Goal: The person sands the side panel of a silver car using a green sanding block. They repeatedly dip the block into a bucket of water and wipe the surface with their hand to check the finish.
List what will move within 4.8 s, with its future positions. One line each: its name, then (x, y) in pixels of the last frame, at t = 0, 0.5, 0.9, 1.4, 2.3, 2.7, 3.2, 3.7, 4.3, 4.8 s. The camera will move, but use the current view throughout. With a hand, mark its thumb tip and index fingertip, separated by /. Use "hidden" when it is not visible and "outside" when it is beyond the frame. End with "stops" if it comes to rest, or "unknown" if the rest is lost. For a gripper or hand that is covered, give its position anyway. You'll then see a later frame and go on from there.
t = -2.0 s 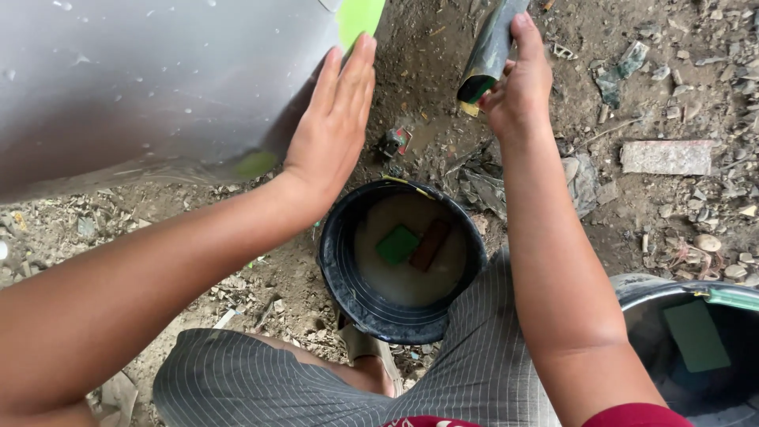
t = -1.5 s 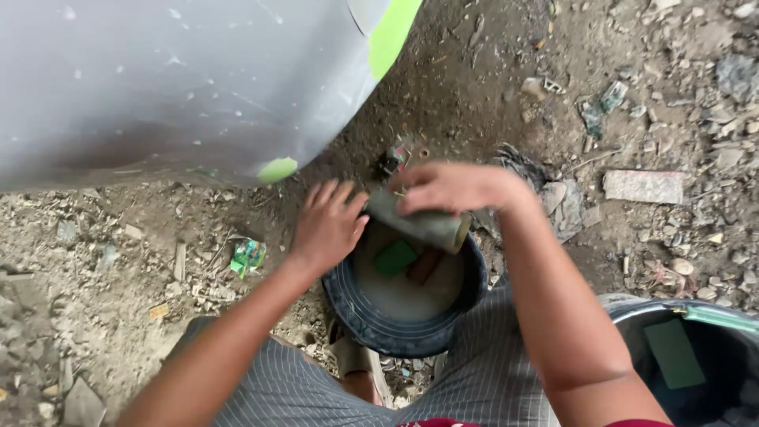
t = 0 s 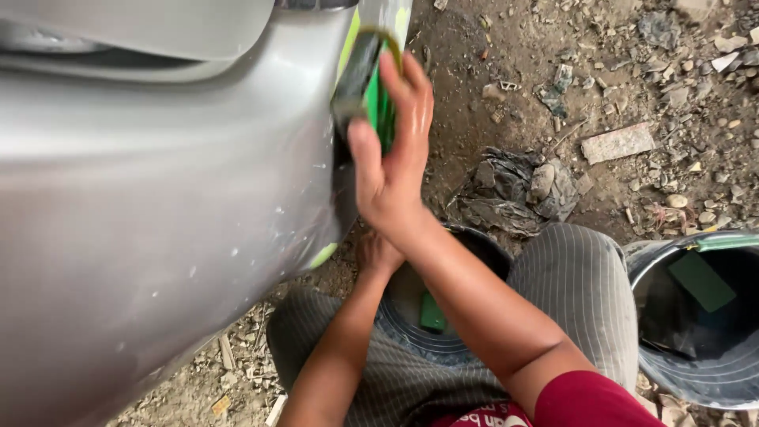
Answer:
green sanding block wrapped in sandpaper: (366, 97) (364, 127) (366, 130) (455, 204) (448, 213) (415, 269) (432, 291) (446, 308) (437, 289) (438, 292)
left hand: (406, 237)/(390, 248) (404, 238)/(390, 246) (405, 240)/(392, 248) (418, 226)/(395, 214) (405, 252)/(376, 243) (392, 254)/(378, 249) (415, 247)/(388, 239) (409, 248)/(384, 226) (406, 244)/(380, 238) (403, 247)/(377, 243)
right hand: (353, 130)/(379, 70) (351, 156)/(377, 94) (359, 147)/(383, 83) (458, 216)/(466, 181) (460, 197)/(450, 187) (419, 244)/(406, 244) (430, 285)/(432, 280) (396, 301)/(422, 299) (411, 287)/(423, 284) (408, 291)/(424, 287)

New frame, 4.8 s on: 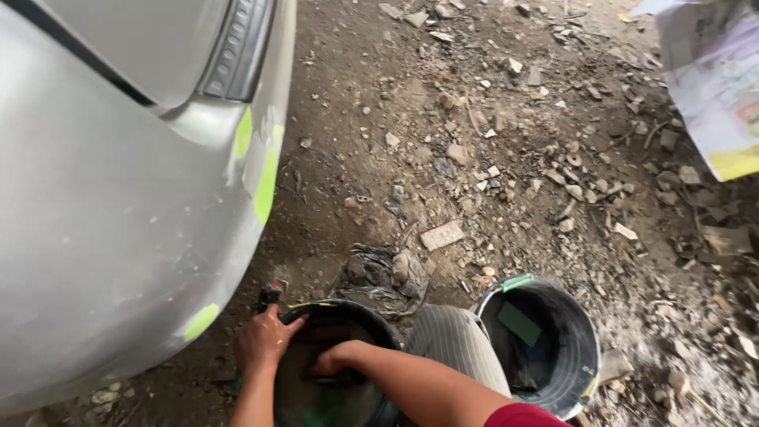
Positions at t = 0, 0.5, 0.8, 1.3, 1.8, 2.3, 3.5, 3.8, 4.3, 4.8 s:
green sanding block wrapped in sandpaper: (342, 377) (344, 307) (300, 199) (280, 181) (284, 175) (284, 173) (286, 178) (285, 170) (288, 164) (289, 165)
left hand: (302, 323)/(275, 325) (321, 316)/(297, 318) (321, 316)/(298, 314) (327, 317)/(301, 319) (325, 318)/(298, 319) (324, 323)/(298, 324) stops
right hand: (311, 382)/(327, 377) (328, 281)/(319, 285) (295, 197)/(310, 158) (273, 186)/(296, 152) (275, 180)/(298, 149) (276, 186)/(298, 151) (279, 182)/(302, 142) stops

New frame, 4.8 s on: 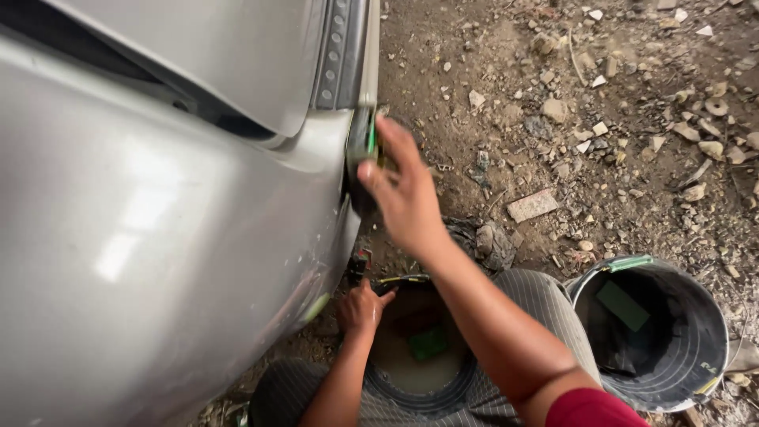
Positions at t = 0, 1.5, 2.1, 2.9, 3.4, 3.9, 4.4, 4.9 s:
green sanding block wrapped in sandpaper: (362, 152) (365, 151) (364, 143) (364, 157) (362, 188) (362, 182) (357, 189) (357, 177)
right hand: (356, 169)/(373, 117) (358, 163)/(372, 112) (358, 167)/(374, 114) (364, 181)/(375, 134) (362, 198)/(375, 147) (359, 193)/(375, 141) (357, 198)/(370, 145) (358, 190)/(371, 134)

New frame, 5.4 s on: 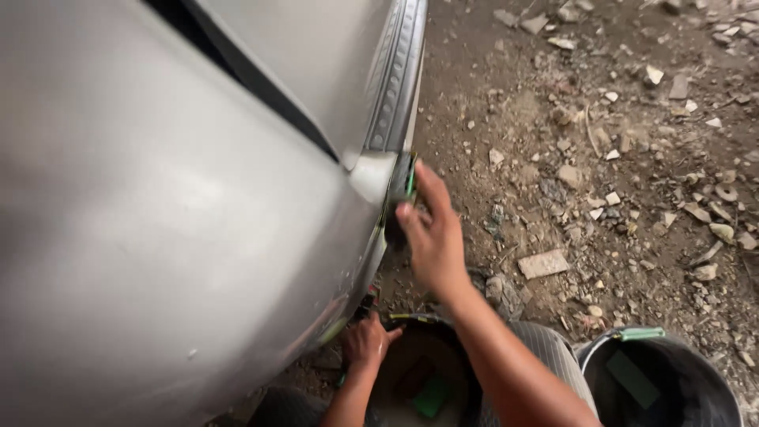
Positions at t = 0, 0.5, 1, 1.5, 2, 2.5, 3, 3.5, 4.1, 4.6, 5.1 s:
green sanding block wrapped in sandpaper: (401, 196) (399, 198) (393, 213) (426, 306) (421, 396) (397, 242) (382, 206) (382, 198) (370, 227) (379, 220) (382, 212)
right hand: (399, 214)/(415, 167) (397, 216)/(414, 174) (396, 219)/(414, 174) (428, 306)/(431, 275) (398, 377)/(410, 382) (387, 267)/(407, 215) (369, 233)/(392, 188) (372, 226)/(392, 181) (365, 233)/(387, 185) (377, 221)/(397, 173) (379, 221)/(398, 171)

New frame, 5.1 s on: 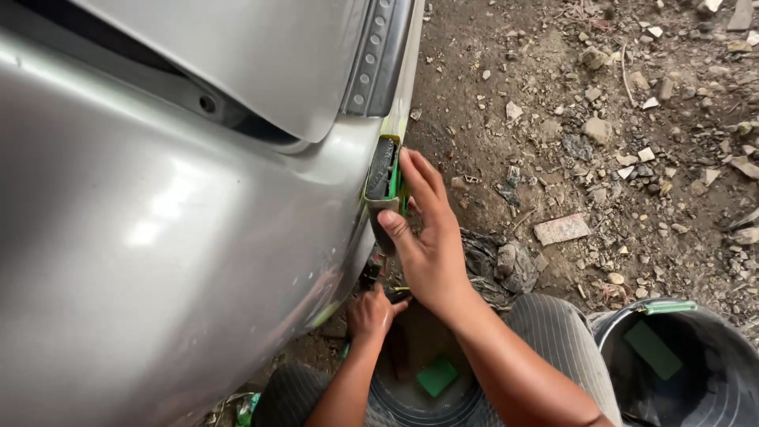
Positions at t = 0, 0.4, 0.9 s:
green sanding block wrapped in sandpaper: (384, 187) (390, 173) (387, 167)

